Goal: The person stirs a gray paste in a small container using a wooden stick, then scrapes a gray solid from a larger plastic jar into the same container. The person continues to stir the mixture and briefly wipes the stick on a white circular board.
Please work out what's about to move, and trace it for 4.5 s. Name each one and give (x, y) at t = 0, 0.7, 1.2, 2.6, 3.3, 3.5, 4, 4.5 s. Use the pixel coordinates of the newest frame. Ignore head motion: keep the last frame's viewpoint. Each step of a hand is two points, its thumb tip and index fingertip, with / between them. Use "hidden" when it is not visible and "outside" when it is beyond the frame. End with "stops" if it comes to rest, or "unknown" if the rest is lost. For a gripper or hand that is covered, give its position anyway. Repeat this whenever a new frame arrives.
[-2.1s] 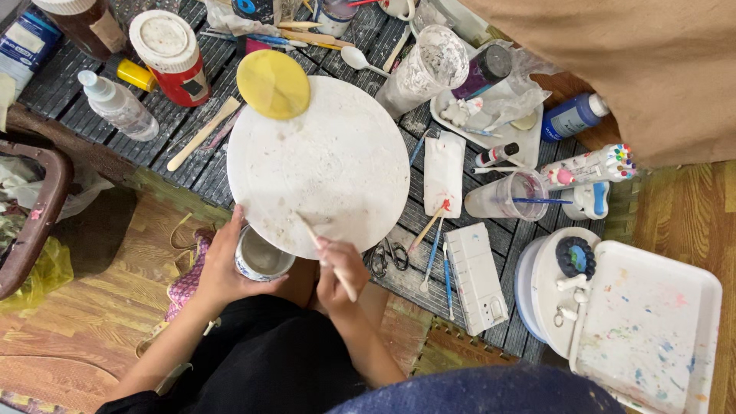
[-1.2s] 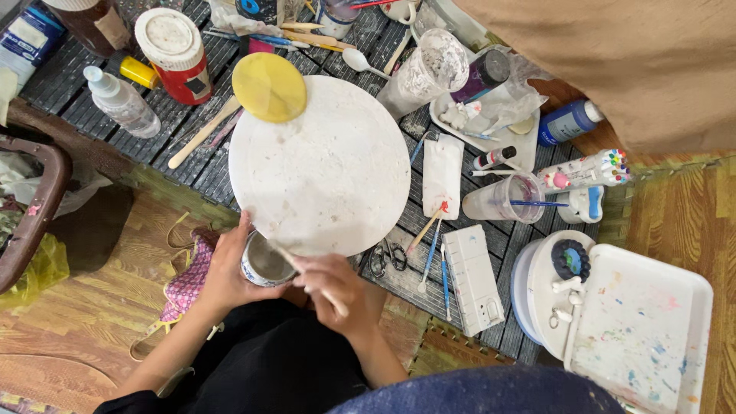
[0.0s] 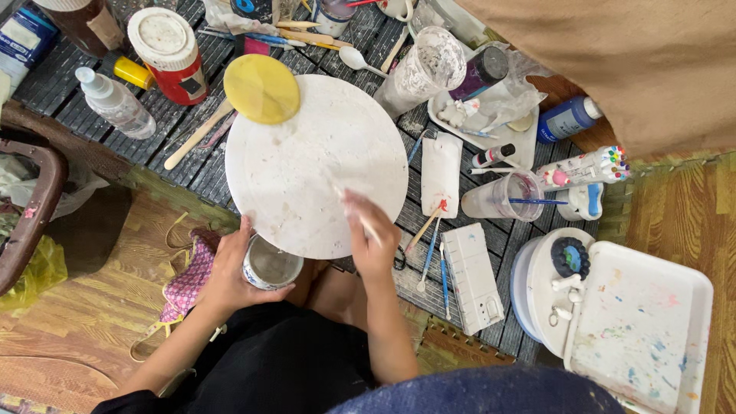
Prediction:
small round tub of gray paste: (273, 262) (271, 261) (272, 265) (273, 265) (271, 264) (272, 263) (256, 288) (331, 224)
wooden stirring stick: (354, 209) (365, 232) (332, 257) (324, 277) (316, 291) (315, 262) (373, 266) (380, 246)
left hand: (288, 288)/(242, 215) (286, 284)/(242, 215) (286, 288)/(245, 217) (289, 289)/(243, 220) (288, 290)/(245, 219) (287, 288)/(243, 220) (274, 327)/(239, 238) (339, 258)/(316, 181)
right hand: (352, 207)/(343, 201) (346, 226)/(341, 218) (319, 251)/(314, 257) (313, 276)/(311, 277) (304, 287)/(304, 283) (307, 263)/(307, 260) (383, 261)/(375, 254) (391, 251)/(395, 237)

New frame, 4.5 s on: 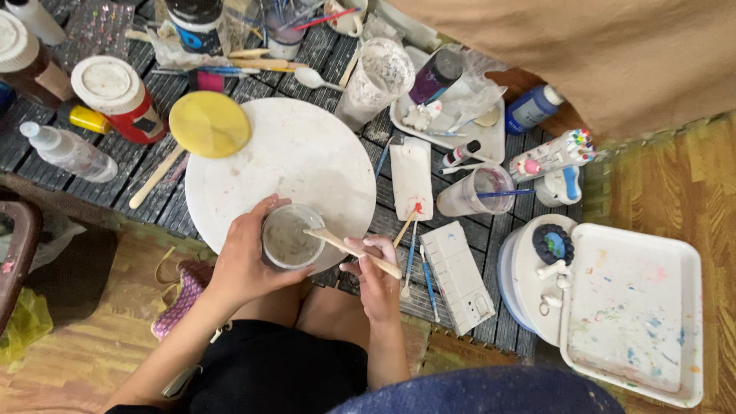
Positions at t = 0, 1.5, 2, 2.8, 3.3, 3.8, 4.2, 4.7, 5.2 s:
small round tub of gray paste: (293, 236) (295, 232) (303, 242) (311, 246) (310, 243) stops
wooden stirring stick: (353, 251) (360, 241) (361, 257) (344, 265) (353, 253) (353, 251) (348, 259) (341, 262) (353, 255)
left hand: (307, 268)/(272, 196) (308, 264)/(278, 195) (308, 268)/(292, 211) (312, 270)/(306, 217) (313, 266)/(296, 209) (313, 268)/(297, 209) (311, 267)/(291, 207) stops
right hand: (364, 255)/(367, 240) (380, 238)/(371, 241) (359, 253)/(366, 252) (337, 261)/(339, 249) (367, 259)/(361, 245) (364, 254)/(350, 256) (359, 264)/(344, 262) (343, 266)/(333, 267) (357, 259)/(357, 250)

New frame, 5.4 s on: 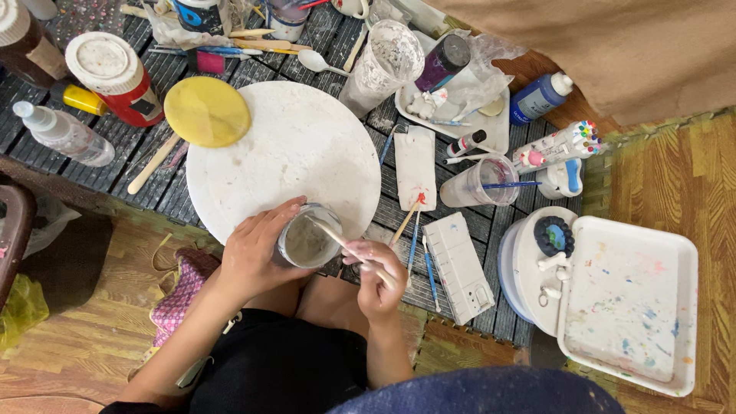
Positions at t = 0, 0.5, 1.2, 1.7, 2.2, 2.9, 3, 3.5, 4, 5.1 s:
small round tub of gray paste: (309, 237) (310, 238) (315, 243) (317, 243) (319, 245) (318, 244) (316, 244) (318, 243) (314, 221) (312, 221)
wooden stirring stick: (352, 250) (356, 250) (349, 267) (364, 260) (366, 261) (378, 257) (374, 257) (362, 253) (346, 200) (346, 200)
left hand: (313, 260)/(295, 203) (312, 262)/(296, 205) (314, 266)/(307, 217) (313, 266)/(309, 217) (318, 270)/(307, 218) (318, 270)/(306, 214) (317, 272)/(305, 214) (320, 268)/(305, 212) (317, 262)/(274, 195) (321, 290)/(323, 273)
right hand: (367, 261)/(363, 251) (360, 252)/(354, 249) (344, 264)/(338, 260) (368, 260)/(359, 258) (356, 257)/(347, 259) (367, 258)/(357, 260) (351, 250)/(349, 253) (365, 244)/(351, 250) (362, 279)/(360, 276) (384, 279)/(377, 277)

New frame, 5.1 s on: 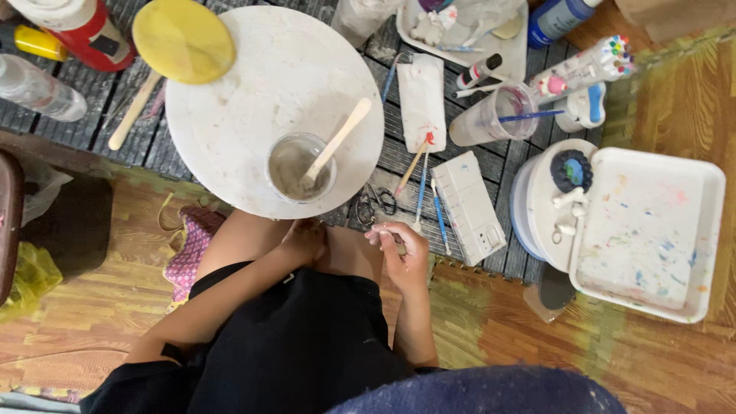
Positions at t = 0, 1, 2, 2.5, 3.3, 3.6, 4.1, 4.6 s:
small round tub of gray paste: (301, 168) (301, 168) (301, 168) (288, 171) (286, 164) (256, 114) (258, 107) (237, 85)
wooden stirring stick: (336, 143) (336, 143) (336, 143) (336, 143) (334, 149) (303, 82) (302, 74) (286, 58)
large clay-smeared plastic jar: (366, 14) (366, 14) (366, 14) (366, 14) (366, 14) (366, 14) outside (427, 70)
left hand: (321, 245)/(322, 228) (230, 199)/(230, 194) (273, 174)/(256, 183) (303, 216)/(254, 116) (297, 205)/(259, 113) (282, 163)/(226, 70) (284, 150)/(204, 54) (259, 136)/(185, 13)
right hand: (382, 231)/(375, 229) (365, 222)/(357, 222) (406, 220)/(397, 218) (361, 161)/(347, 149) (368, 148)/(368, 130) (368, 69)/(401, 44) (334, 24)/outside (363, 93)/(411, 60)

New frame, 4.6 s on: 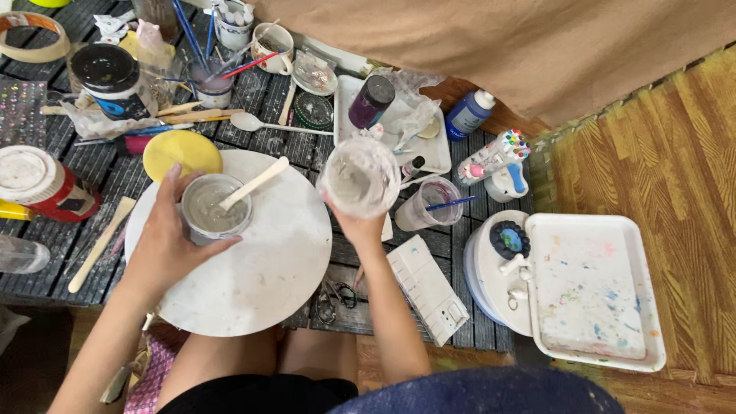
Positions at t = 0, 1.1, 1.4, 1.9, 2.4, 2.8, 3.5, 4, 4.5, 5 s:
large clay-smeared plastic jar: (361, 179) (281, 270) (284, 267) (286, 262) (286, 263) (282, 267) (285, 266) (286, 267) (283, 276) (286, 279)
lump of gray clay: (355, 184) (274, 267) (278, 263) (281, 261) (282, 261) (276, 265) (278, 264) (280, 263) (278, 269) (281, 274)
left hand: (237, 242)/(175, 163) (281, 296)/(253, 229) (283, 290)/(255, 237) (279, 290)/(257, 237) (275, 290)/(257, 239) (280, 285)/(254, 241) (266, 281)/(254, 245) (265, 275)/(248, 235) (269, 283)/(244, 234) (273, 284)/(246, 236)
right hand: (323, 194)/(358, 165) (275, 294)/(280, 242) (270, 291)/(275, 242) (262, 283)/(266, 235) (263, 285)/(266, 239) (264, 292)/(267, 249) (280, 284)/(285, 246) (289, 270)/(290, 246) (280, 289)/(292, 238) (301, 294)/(294, 259)

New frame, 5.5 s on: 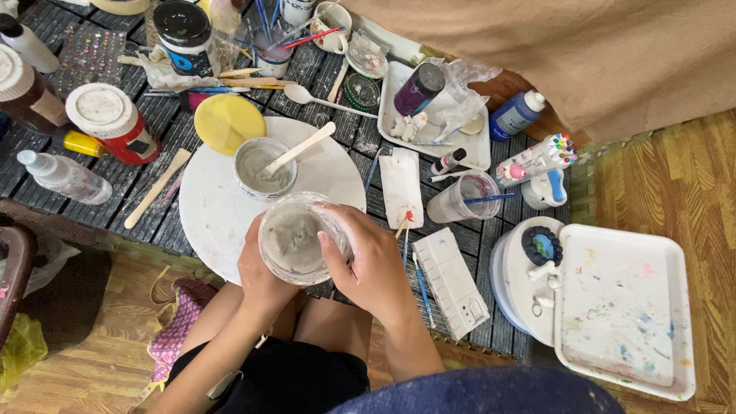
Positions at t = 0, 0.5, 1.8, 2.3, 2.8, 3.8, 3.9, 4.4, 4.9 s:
large clay-smeared plastic jar: (304, 239) (300, 234) (341, 265) (336, 280) (319, 256) (334, 264) (334, 262) (336, 261) (336, 253)
lump of gray clay: (296, 237) (292, 234) (333, 267) (328, 283) (311, 249) hidden hidden hidden (348, 247)
left hand: (316, 253)/(283, 215) (309, 252)/(265, 209) (328, 269)/(320, 222) (325, 271)/(320, 229) (313, 266)/(302, 216) (318, 265)/(313, 219) (319, 265)/(312, 219) (323, 272)/(314, 220) (322, 268)/(304, 217)
right hand: (323, 234)/(320, 207) (313, 237)/(316, 204) (345, 268)/(356, 241) (347, 278)/(352, 266) (345, 275)/(348, 262) (329, 268)/(342, 258) (328, 269)/(340, 259) (343, 264)/(352, 262) (350, 271)/(358, 236)

